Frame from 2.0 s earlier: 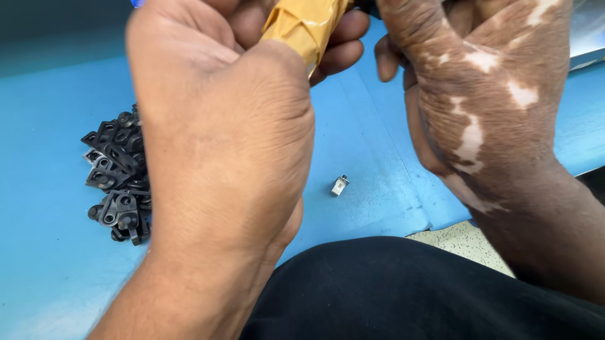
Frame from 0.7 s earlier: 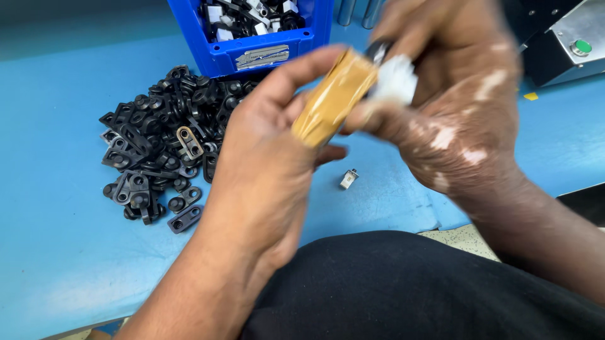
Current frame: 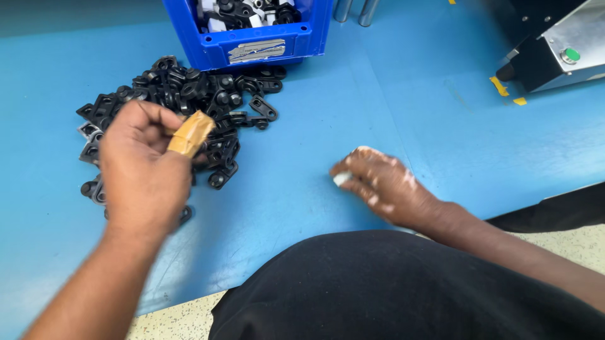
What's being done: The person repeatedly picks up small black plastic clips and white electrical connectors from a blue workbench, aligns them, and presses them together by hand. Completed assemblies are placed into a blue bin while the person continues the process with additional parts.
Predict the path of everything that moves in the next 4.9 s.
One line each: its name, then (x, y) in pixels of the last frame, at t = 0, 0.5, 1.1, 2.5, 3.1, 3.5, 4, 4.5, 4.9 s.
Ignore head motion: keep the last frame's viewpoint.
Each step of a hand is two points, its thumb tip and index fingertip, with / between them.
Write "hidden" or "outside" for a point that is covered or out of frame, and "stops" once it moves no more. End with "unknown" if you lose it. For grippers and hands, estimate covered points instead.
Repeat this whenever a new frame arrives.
white connector with metal tab: (342, 178) (338, 106) (349, 92) (379, 59) (464, 15) outside (406, 56) (381, 57) (304, 50)
black plastic clip: hidden (311, 130) (326, 119) (354, 106) (394, 66) (421, 8) (371, 69) (361, 43) (312, 30)
left hand: (201, 133)/(185, 122) (295, 101)/(315, 93) (291, 109)/(314, 105) (335, 90)/(340, 24) outside (381, 30)/outside (345, 63)/(340, 2) (326, 74)/(336, 3) (247, 157)/(237, 141)
right hand: (341, 188)/(334, 176) (332, 130)/(332, 92) (354, 107)/(362, 74) (373, 95)/(380, 43) (441, 48)/(466, 10) (460, 2)/(450, 2) (381, 65)/(418, 16) (346, 108)/(396, 47) (333, 91)/(343, 29)

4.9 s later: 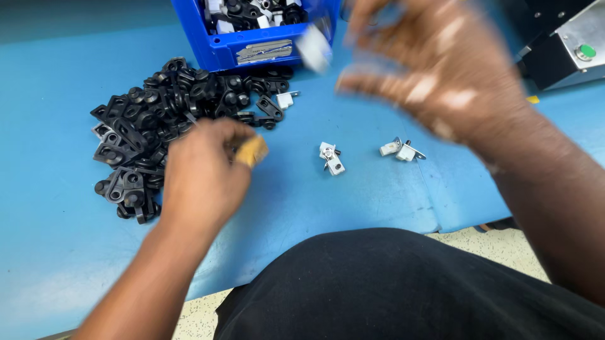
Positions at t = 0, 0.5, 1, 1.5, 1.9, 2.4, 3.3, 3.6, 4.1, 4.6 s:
white connector with metal tab: (407, 153) (386, 154) (343, 99) (358, 56) (372, 67) hidden (431, 63) hidden hidden (319, 141)
black plastic clip: hidden (262, 130) (319, 129) (361, 91) (345, 84) (346, 97) (356, 54) (367, 22) (390, 27) (306, 130)
white connector with metal tab: (389, 148) (366, 151) (348, 151) (323, 149) stops
left hand: (256, 156)/(247, 140) (250, 149)/(249, 114) (294, 142)/(309, 110) (326, 97)/(333, 42) (319, 63)/(321, 35) (325, 77)/(339, 36) (332, 48)/outside (325, 59)/outside (349, 62)/outside (283, 121)/(281, 74)
right hand: (342, 89)/(352, 30) (378, 164)/(377, 149) (350, 107)/(347, 94) (362, 61)/(356, 36) (358, 88)/(372, 56) (364, 94)/(383, 45) (385, 50)/(394, 50) (392, 52)/(400, 21) (353, 110)/(401, 42) (308, 160)/(322, 109)

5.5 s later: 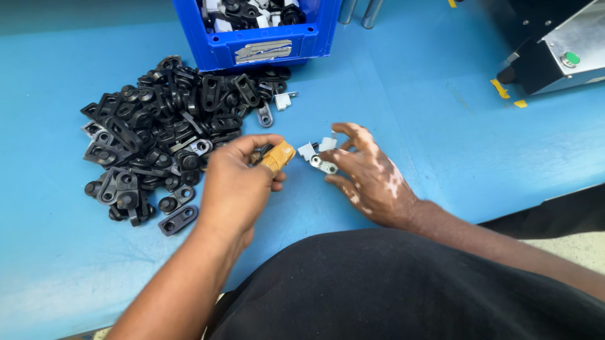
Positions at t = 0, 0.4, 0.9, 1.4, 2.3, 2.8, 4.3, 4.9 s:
white connector with metal tab: (324, 165) (316, 164) (372, 102) (386, 87) (385, 42) (392, 28) (364, 77) hidden
black plastic clip: hidden (292, 171) (335, 126) (355, 98) (368, 77) (383, 71) (346, 68) (353, 59)
left hand: (277, 158)/(284, 143) (285, 157)/(296, 142) (311, 104)/(331, 93) (338, 85)/(357, 70) (335, 89)/(338, 44) (347, 37)/(365, 3) (323, 61)/(340, 33) (341, 16)/(369, 5)
right hand: (329, 181)/(324, 156) (329, 175)/(324, 156) (351, 125)/(352, 89) (380, 87)/(374, 63) (383, 65)/(396, 44) (400, 34)/(398, 24) (396, 62)/(389, 55) (397, 69)/(406, 41)

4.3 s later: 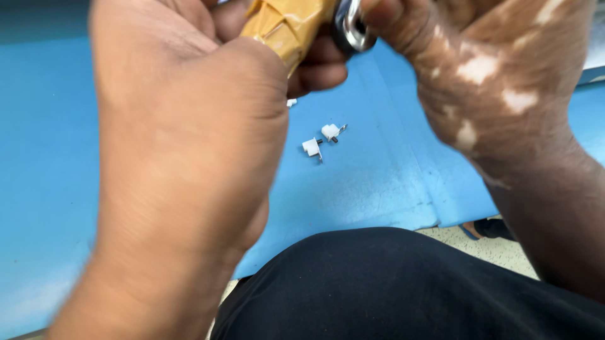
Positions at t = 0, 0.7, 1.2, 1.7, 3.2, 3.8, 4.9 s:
white connector with metal tab: (357, 19) (377, 0) outside (396, 1) hidden hidden hidden
black plastic clip: (344, 30) (352, 17) (358, 5) hidden hidden hidden hidden
white connector with metal tab: (311, 147) (311, 147) (311, 147) (311, 147) (367, 46) (360, 42) outside
black plastic clip: hidden hidden hidden hidden (297, 105) (329, 74) outside
left hand: (317, 21)/outside outside unknown
right hand: (402, 19)/(395, 15) (403, 26)/outside (385, 28)/outside (346, 58)/outside (358, 75)/(366, 43) (347, 76)/(341, 35) outside

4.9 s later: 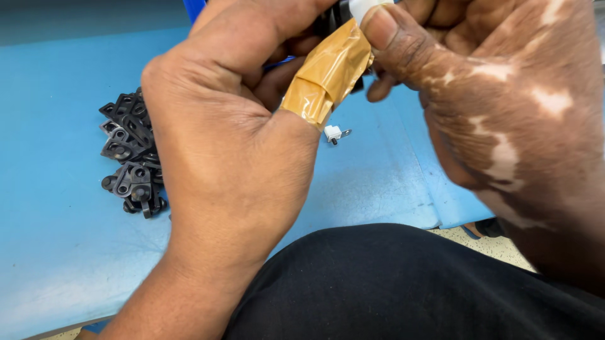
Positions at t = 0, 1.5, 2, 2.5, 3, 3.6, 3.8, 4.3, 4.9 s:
white connector with metal tab: (367, 8) (442, 14) (440, 40) (367, 71) hidden hidden hidden hidden hidden
black plastic clip: (338, 17) hidden hidden (350, 73) hidden hidden hidden hidden hidden
white connector with metal tab: (333, 133) (333, 133) (333, 133) (333, 133) (333, 133) (356, 117) (374, 63) hidden hidden
black plastic clip: hidden hidden hidden hidden hidden hidden (336, 129) (319, 117) (314, 91)
left hand: (342, 61)/(333, 7) (369, 1)/outside (368, 73)/(362, 12) (290, 44)/(319, 36) (250, 121)/(264, 112) (313, 125)/(306, 114) (327, 123)/(338, 108) (295, 105)/(316, 102) (286, 95)/(305, 84)
right hand: (386, 32)/(389, 21) (403, 41)/(403, 27) (403, 73)/outside (316, 147)/(328, 114) (332, 120)/(329, 93) (348, 139)/(349, 126) (351, 108)/(361, 85) (346, 106)/(344, 72) (339, 78)/(330, 52)

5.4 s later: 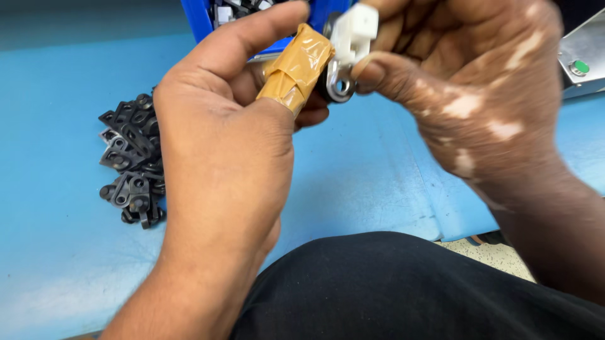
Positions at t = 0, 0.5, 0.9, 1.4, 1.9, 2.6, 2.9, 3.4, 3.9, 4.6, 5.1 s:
black plastic clip: (330, 74) (367, 79) (388, 55) outside hidden hidden hidden hidden hidden hidden hidden
white connector with metal tab: (285, 96) (285, 96) (285, 96) (285, 96) (285, 96) (285, 96) (285, 96) (294, 88) (348, 77) (343, 84) (352, 67)
black plastic clip: hidden hidden hidden hidden hidden hidden hidden hidden (318, 110) (316, 83) (337, 106)
left hand: (320, 64)/(319, 5) (332, 87)/(332, 48) (349, 64)/(352, 11) (376, 18)/outside (356, 29)/outside (296, 117)/(302, 75) (265, 107)/(256, 87) (250, 105)/(247, 83) (296, 120)/(303, 86) (293, 84)/(316, 75) (306, 102)/(305, 44)
right hand: (371, 64)/(381, 28) (391, 59)/(401, 9) (407, 33)/outside outside (380, 50)/(400, 13) (317, 149)/(335, 109) (303, 33)/(314, 0) (297, 94)/(299, 83) (351, 86)/(352, 58) (341, 84)/(341, 61) (349, 91)/(358, 50)

